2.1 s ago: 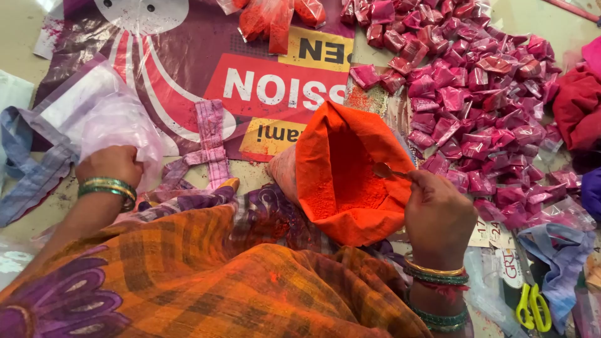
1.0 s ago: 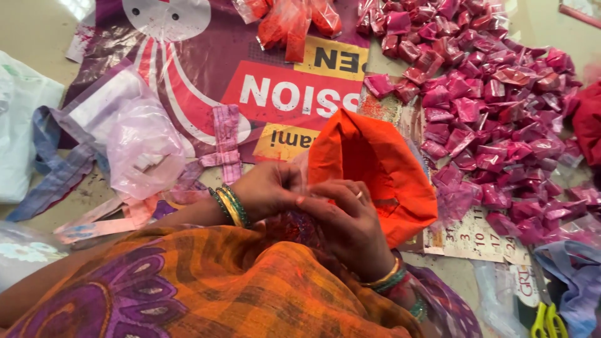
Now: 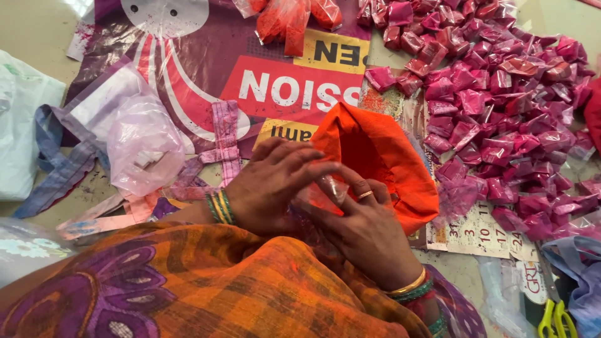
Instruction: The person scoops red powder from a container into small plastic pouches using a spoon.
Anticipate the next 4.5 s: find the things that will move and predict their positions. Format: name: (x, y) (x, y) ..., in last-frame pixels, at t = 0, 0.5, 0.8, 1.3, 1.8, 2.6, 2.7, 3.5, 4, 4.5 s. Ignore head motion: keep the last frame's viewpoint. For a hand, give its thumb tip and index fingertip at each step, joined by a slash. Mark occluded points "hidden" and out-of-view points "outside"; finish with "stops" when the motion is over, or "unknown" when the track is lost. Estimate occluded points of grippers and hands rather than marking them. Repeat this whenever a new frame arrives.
small metal spoon: (388, 197) (388, 197) (386, 197) (378, 200) (381, 194) (398, 193) (394, 195) (396, 178) (384, 181) (375, 184)
small clear plastic pouch: (329, 191) (307, 206) (311, 211) (308, 210) (308, 209) (325, 198) (325, 200) (308, 199) stops
left hand: (314, 238)/(335, 162) (311, 232)/(324, 177) (312, 238)/(321, 182) (310, 240)/(316, 184) (310, 239)/(317, 185) (329, 224)/(332, 177) (329, 226)/(335, 179) (319, 225)/(316, 177) (313, 230)/(312, 184) (317, 230)/(316, 180)
right hand: (316, 227)/(298, 197) (322, 235)/(316, 217) (404, 184)/(413, 181) (382, 200)/(398, 204) (401, 189)/(410, 193) (446, 188)/(455, 192) (442, 190)/(451, 192) (418, 185)/(423, 185) (379, 185)/(386, 191) (405, 184)/(414, 189)

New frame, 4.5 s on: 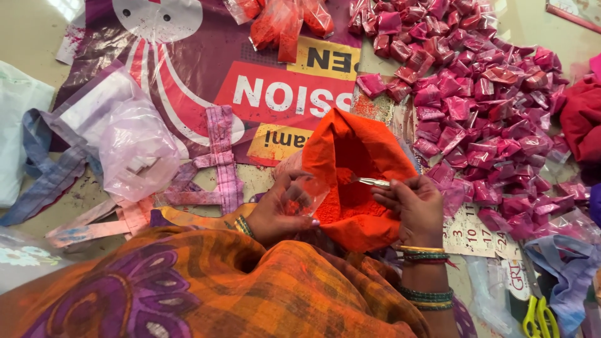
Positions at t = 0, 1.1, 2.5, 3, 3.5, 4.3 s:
small metal spoon: (366, 180) (382, 174) (369, 177) (373, 180) (378, 184) (372, 181)
small clear plastic pouch: (302, 196) (306, 199) (304, 198) (306, 195) (299, 183) (301, 204)
left hand: (311, 226)/(309, 177) (314, 226)/(311, 178) (311, 225)/(311, 175) (313, 221)/(312, 173) (309, 204)/(304, 160) (301, 195)/(322, 183)
right hand: (395, 180)/(403, 184) (407, 184)/(413, 188) (418, 180)/(424, 183) (364, 209)/(361, 208) (398, 178)/(402, 183) (317, 223)/(319, 214)

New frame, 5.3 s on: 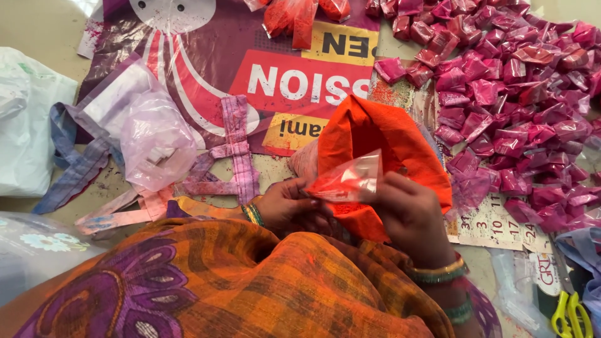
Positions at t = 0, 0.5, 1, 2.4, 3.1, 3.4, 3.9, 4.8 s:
small metal spoon: (400, 171) (400, 171) hidden hidden (395, 176) (417, 170) (426, 167) (447, 161)
small clear plastic pouch: (346, 182) (324, 198) (323, 192) (324, 181) (336, 188) (347, 183) (349, 187) (320, 176)
left hand: (314, 202)/(326, 191) (325, 229)/(340, 194) (318, 220)/(333, 188) (315, 209)/(326, 187) (325, 214)/(333, 189) (330, 211)/(337, 183) (331, 213)/(339, 180) (297, 171)/(327, 162)
right hand: (366, 203)/(363, 195) (330, 238)/(336, 221) (387, 185)/(394, 150) (380, 177)/(387, 174) (420, 170)/(420, 168) (459, 169)/(459, 164) (376, 208)/(370, 193) (488, 177)/(495, 180)

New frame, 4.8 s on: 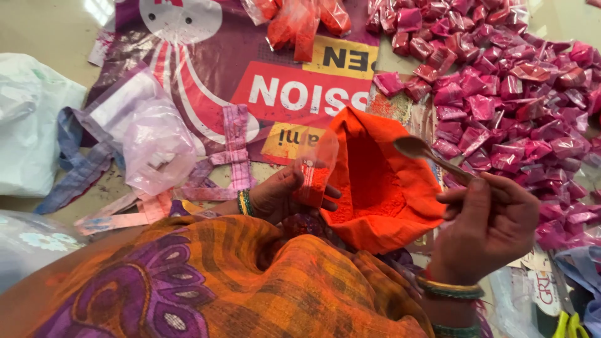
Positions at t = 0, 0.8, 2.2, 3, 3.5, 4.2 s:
small metal spoon: (439, 161) (363, 176) (403, 176) (401, 176) (400, 160) (402, 154)
small clear plastic pouch: (316, 171) (317, 162) (302, 12) stops
left hand: (295, 170)/(324, 164) (310, 169)/(311, 166) (182, 160)/(176, 140) (174, 144)/(165, 140) (173, 136)/(166, 128) (206, 163)/(201, 155)
right hand: (478, 178)/(485, 180) (368, 188)/(364, 168) (415, 169)/(415, 159) (413, 168)/(412, 159) (412, 165)/(411, 156) (515, 314)/(540, 310)

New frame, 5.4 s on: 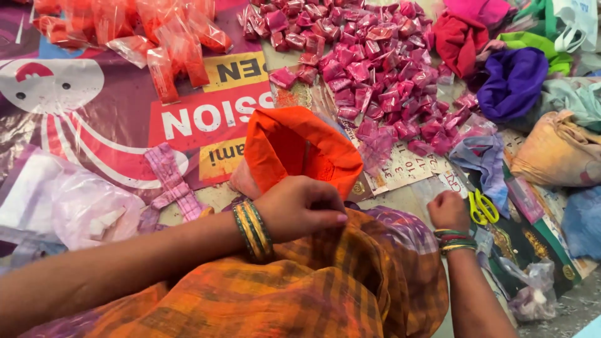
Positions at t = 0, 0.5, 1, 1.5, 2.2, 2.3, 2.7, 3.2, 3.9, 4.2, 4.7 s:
small clear plastic pouch: hidden (329, 142) (302, 149) (270, 196) (272, 183) (276, 184) (257, 185) (260, 176) (253, 177) stops
left hand: (341, 221)/(339, 217) (300, 172)/(306, 175) (277, 167)/(279, 167) (280, 202)/(273, 202) (272, 204)/(254, 162) (270, 233)/(268, 162) (261, 207)/(262, 155) (262, 207)/(253, 153) (256, 206)/(243, 157) stops
right hand: (434, 200)/(436, 202) (353, 143)/(350, 129) (337, 159)/(338, 150) (279, 204)/(272, 194) (267, 223)/(266, 206) (275, 228)/(266, 212) (271, 214)/(250, 199) (294, 144)/(286, 134) (312, 152)/(311, 144) (306, 156)/(307, 149) (308, 150)/(311, 147)

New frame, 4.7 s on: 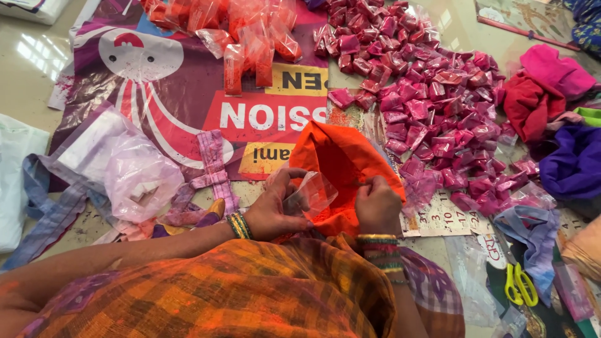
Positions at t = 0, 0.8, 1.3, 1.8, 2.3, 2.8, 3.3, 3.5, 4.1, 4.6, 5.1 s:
small metal spoon: (359, 189) (356, 172) (343, 182) (351, 168) (362, 187) (360, 174) (354, 173) (348, 178) (316, 203) (353, 197) (356, 181)
small clear plastic pouch: (312, 195) (306, 192) (301, 190) stops
left hand: (307, 224)/(307, 176) (305, 221)/(300, 178) (301, 217)/(295, 175) stops
right hand: (367, 183)/(370, 180) (384, 180)/(378, 177) (381, 189)/(370, 184) (378, 193)/(374, 181) (370, 187)/(364, 187) (377, 184)/(373, 176) (387, 186)/(378, 177) (386, 188)/(374, 179) (343, 220)/(329, 206) (367, 187)/(364, 188) (374, 182)/(370, 179)

